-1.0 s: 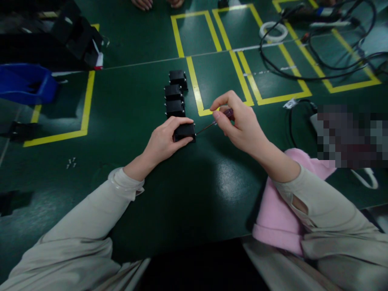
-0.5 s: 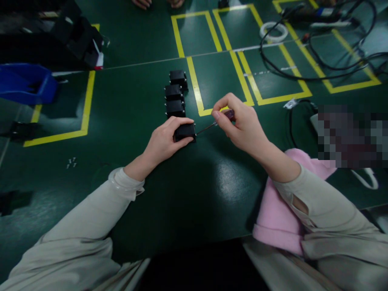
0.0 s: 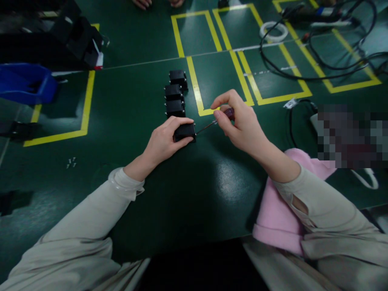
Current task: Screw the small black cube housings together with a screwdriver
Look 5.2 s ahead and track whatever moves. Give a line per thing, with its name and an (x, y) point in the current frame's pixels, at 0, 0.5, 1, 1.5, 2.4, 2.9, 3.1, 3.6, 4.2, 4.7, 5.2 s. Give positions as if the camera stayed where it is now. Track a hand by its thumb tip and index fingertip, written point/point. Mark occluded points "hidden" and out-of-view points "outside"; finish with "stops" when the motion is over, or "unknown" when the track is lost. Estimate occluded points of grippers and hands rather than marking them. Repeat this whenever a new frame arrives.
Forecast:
right hand: (214, 111)/(213, 113) (212, 112)/(213, 115) (212, 113)/(213, 114) (213, 113)/(213, 112) (210, 115)/(213, 118) (213, 112)/(211, 113) (213, 112)/(213, 115) (213, 112)/(215, 116) (213, 113)/(215, 116) (205, 101)/(212, 108) (205, 99)/(209, 107)

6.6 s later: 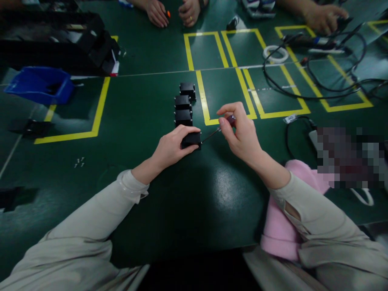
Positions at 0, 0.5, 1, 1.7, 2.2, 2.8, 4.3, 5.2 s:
right hand: (221, 120)/(217, 116) (221, 119)/(219, 118) (216, 124)/(218, 125) (219, 122)/(218, 121) (219, 118)/(221, 122) (220, 114)/(222, 122) (221, 115)/(221, 113) (220, 116)/(221, 113)

